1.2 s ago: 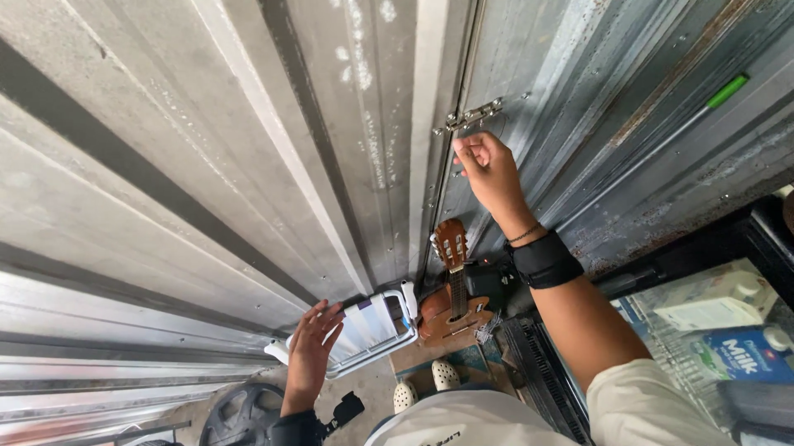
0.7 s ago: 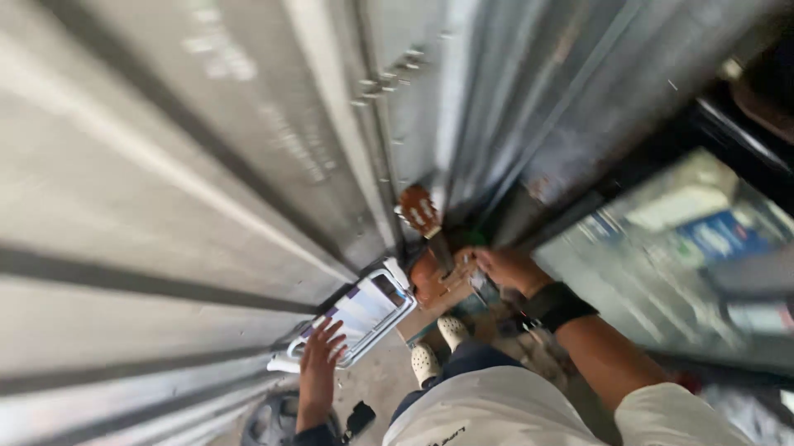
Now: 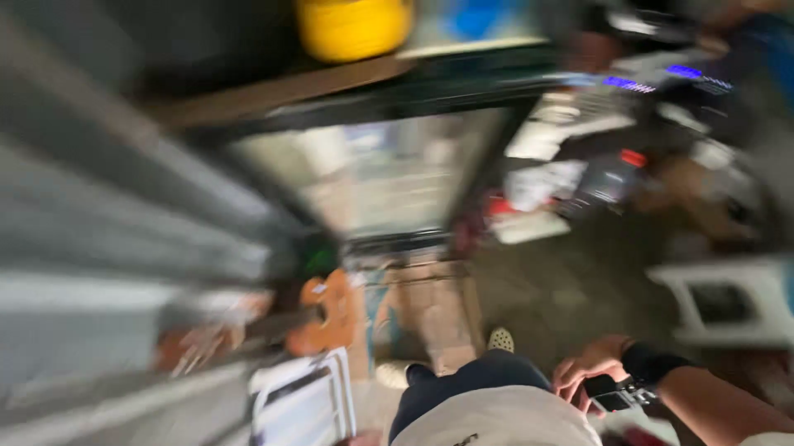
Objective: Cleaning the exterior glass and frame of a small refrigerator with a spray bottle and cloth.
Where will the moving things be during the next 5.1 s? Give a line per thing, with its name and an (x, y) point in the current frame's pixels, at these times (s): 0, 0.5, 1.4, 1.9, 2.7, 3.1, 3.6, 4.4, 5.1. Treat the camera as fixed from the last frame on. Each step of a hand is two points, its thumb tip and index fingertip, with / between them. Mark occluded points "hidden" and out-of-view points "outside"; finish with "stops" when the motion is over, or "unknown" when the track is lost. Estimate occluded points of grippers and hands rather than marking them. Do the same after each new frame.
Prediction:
clear plastic cup lid: hidden hidden hidden (575, 332) (575, 332) (575, 332) (572, 338) (631, 353) outside
right hand: (556, 383)/(553, 391) outside (724, 426)/(712, 417) (710, 423)/(701, 417) (578, 346)/(568, 341) (584, 339)/(587, 345) (579, 341)/(590, 341) (643, 361)/(648, 357) outside

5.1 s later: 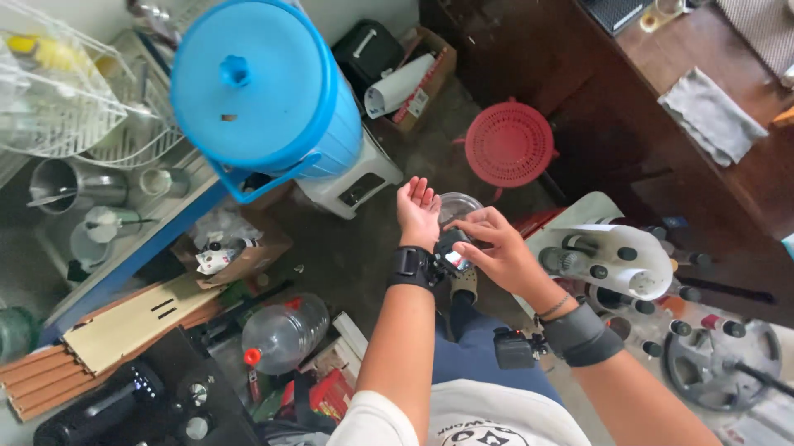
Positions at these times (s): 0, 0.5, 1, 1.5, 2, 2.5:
clear plastic cup lid: (458, 214) (449, 203) (519, 191) (528, 177) (446, 130) (407, 61)
left hand: (407, 184)/(415, 179) (404, 183)/(407, 178) (332, 141)/(335, 135) (241, 173)/(236, 175) (180, 189)/(185, 189) (186, 119)/(229, 131)
right hand: (458, 251)/(453, 227) (458, 240)/(444, 220) (523, 219)/(514, 197) (544, 196)/(563, 157) (460, 130)/(461, 113) (417, 54)/(412, 49)

